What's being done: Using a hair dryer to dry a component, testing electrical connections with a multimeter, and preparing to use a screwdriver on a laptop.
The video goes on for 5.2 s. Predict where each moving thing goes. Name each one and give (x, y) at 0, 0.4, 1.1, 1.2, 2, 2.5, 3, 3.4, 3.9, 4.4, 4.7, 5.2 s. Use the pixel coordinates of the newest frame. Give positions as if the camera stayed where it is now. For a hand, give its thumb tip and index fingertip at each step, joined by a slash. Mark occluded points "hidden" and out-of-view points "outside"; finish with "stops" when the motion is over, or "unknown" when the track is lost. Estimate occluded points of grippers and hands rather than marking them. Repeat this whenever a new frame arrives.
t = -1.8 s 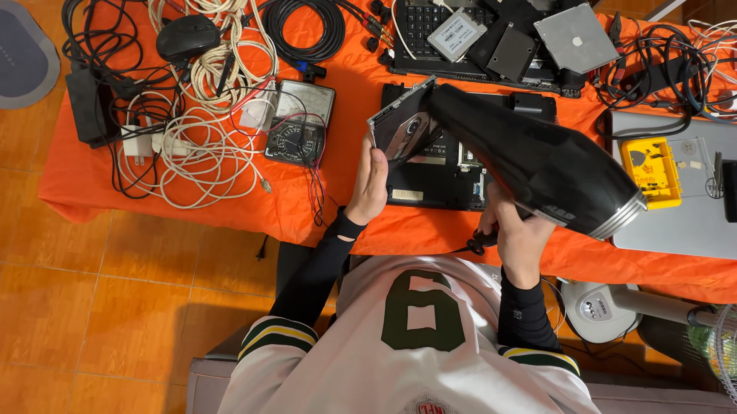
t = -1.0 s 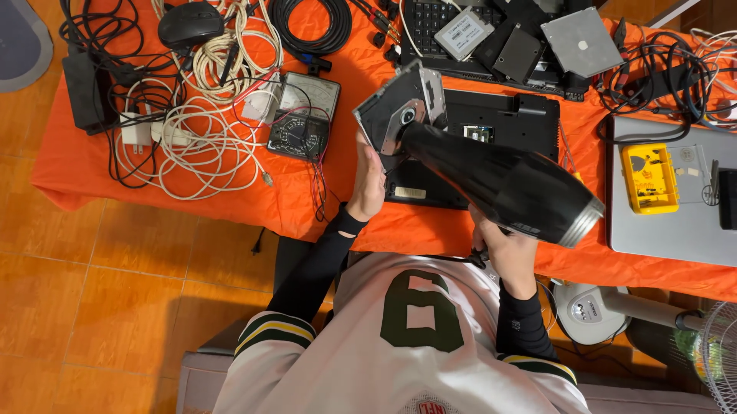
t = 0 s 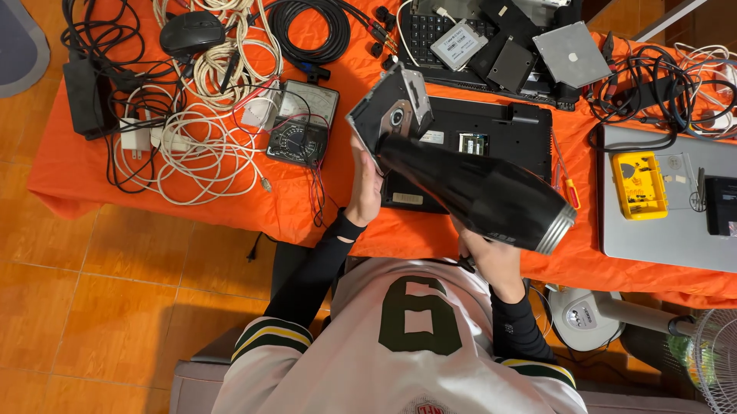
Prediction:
black hair dryer: (486, 195) (475, 197) (491, 194) (488, 194) (486, 193) (495, 187) (535, 172) (590, 36) outside outside (349, 4) (349, 14)
laptop optical drive: (390, 112) (373, 111) (372, 113) (371, 113) (376, 114) (380, 115) (360, 110) (190, 91) (155, 105) (259, 67) (332, 70) (430, 104)
left hand: (363, 155)/(359, 128) (352, 153)/(346, 118) (354, 154)/(341, 118) (355, 154)/(341, 118) (361, 152)/(345, 119) (362, 152)/(353, 122) (342, 144)/(317, 106) (217, 157)/(193, 113) (187, 157)/(167, 125) (265, 115)/(213, 88) (329, 111)/(277, 74) (411, 124)/(396, 88)
right hand: (456, 223)/(454, 216) (454, 231)/(451, 225) (461, 219)/(460, 215) (461, 219)/(459, 216) (458, 221)/(456, 215) (465, 213)/(465, 216) (495, 195)/(494, 202) (543, 90)/(537, 125) outside/(405, 15) (341, 20)/(347, 36) (353, 32)/(356, 47) (506, 88)/(478, 90)

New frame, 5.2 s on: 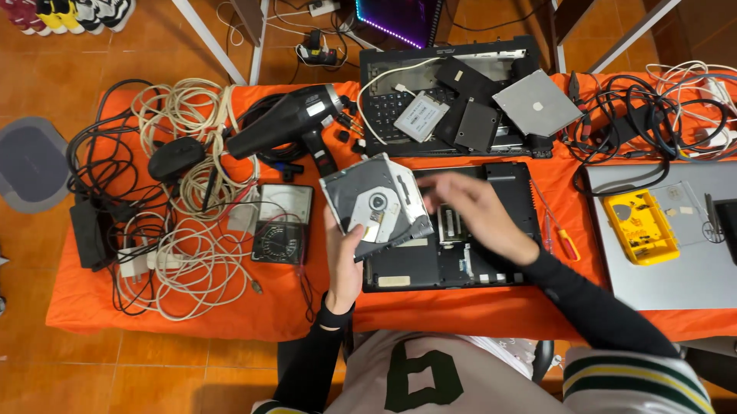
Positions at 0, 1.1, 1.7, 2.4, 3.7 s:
laptop optical drive: (375, 205) (449, 203) (379, 207) (382, 245) (386, 237)
left hand: (357, 230)/(342, 192) (425, 218)/(397, 174) (357, 220)/(332, 189) (353, 251)/(342, 220) (370, 253)/(344, 224)
right hand: (441, 187)/(419, 186) (482, 241)/(486, 197) (513, 254)/(516, 224) (510, 267)/(512, 242) (514, 262)/(507, 242)

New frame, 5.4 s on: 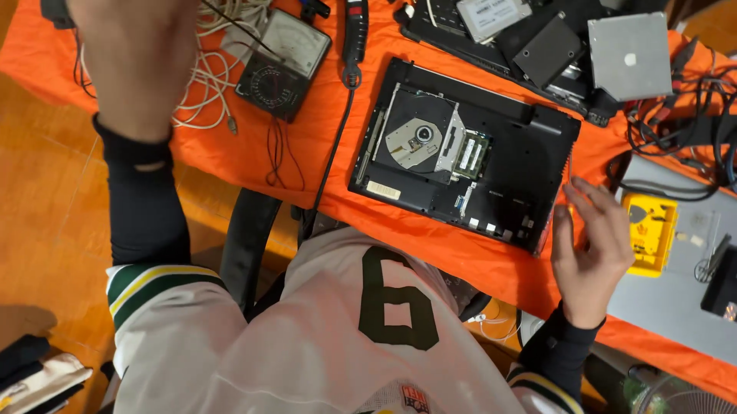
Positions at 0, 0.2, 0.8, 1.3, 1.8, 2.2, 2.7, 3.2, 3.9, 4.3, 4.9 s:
red multimeter probe: hidden hidden hidden (455, 192) (403, 149) (415, 162) (411, 168) (413, 175) (414, 193) (416, 207) (410, 177)
black multimeter probe: hidden hidden hidden (486, 175) (509, 211) (465, 211) (462, 218) (457, 217) stops
right hand: (561, 208)/(568, 193) (550, 197)/(570, 177) (491, 192)/(496, 165) (484, 188)/(479, 164) (476, 189)/(479, 177) (443, 194)/(443, 190) (440, 196)/(437, 196) (435, 197)/(434, 195) (431, 209)/(430, 199) (436, 203)/(435, 200) (438, 199)/(437, 199)

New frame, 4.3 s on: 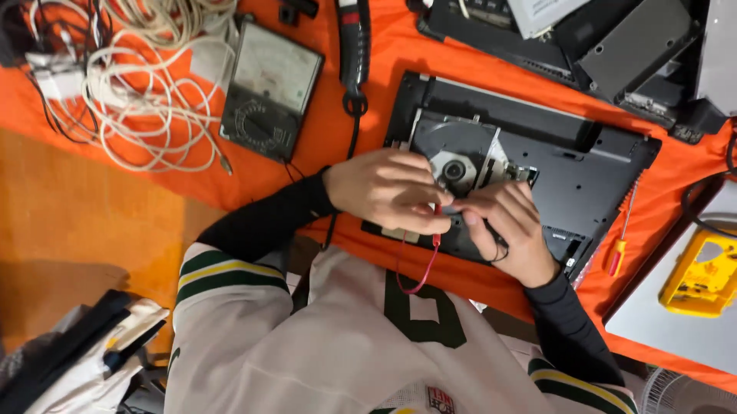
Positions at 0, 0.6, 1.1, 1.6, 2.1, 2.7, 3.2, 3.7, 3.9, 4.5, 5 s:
red multimeter probe: (438, 225) (426, 201) (420, 195) (420, 200) (421, 203) (419, 201) (417, 194) (417, 196) (420, 201) (422, 199) (415, 194)
left hand: (434, 219)/(447, 220) (421, 192)/(436, 209) (426, 187)/(433, 200) (424, 186)/(434, 200) (429, 194)/(433, 202) (420, 190)/(434, 202) (421, 187)/(429, 200) (417, 188)/(428, 199) (425, 197)/(431, 203) (428, 205)/(429, 202) (425, 203)/(425, 197)

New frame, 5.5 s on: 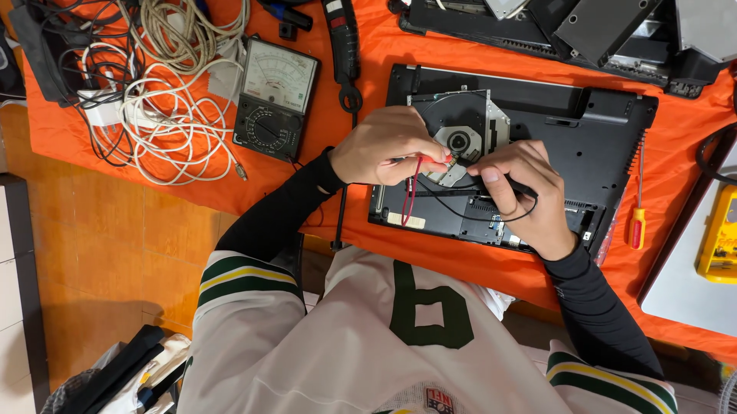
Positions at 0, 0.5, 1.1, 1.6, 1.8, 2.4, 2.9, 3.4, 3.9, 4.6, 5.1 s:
left hand: (431, 159)/(439, 155) (438, 167)/(440, 158) (442, 174)/(441, 163) (436, 169)/(441, 167) (427, 164)/(435, 168) (431, 159)/(437, 162) (422, 154)/(437, 163) (422, 156)/(437, 163) stops
right hand: (480, 170)/(479, 171) (477, 168)/(477, 163) (474, 171)/(475, 164) (475, 174)/(477, 165) (474, 176)/(476, 166) (470, 179)/(471, 166) stops

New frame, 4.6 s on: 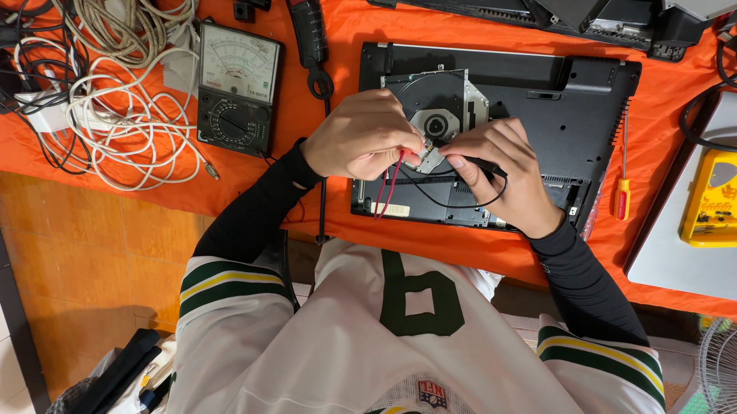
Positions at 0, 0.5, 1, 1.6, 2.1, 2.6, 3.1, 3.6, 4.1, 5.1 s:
red multimeter probe: (407, 152) (407, 150) (408, 152) (404, 147) (409, 150) (410, 151) (409, 149) (412, 155) (423, 170) (407, 173)
left hand: (404, 142)/(418, 146) (405, 142)/(418, 147) (407, 145)/(417, 149) (409, 141)/(416, 142) (402, 140)/(416, 147) (409, 145)/(421, 146) (414, 148)/(421, 145) (417, 158)/(418, 152) (422, 171)/(434, 162) (410, 175)/(419, 168)

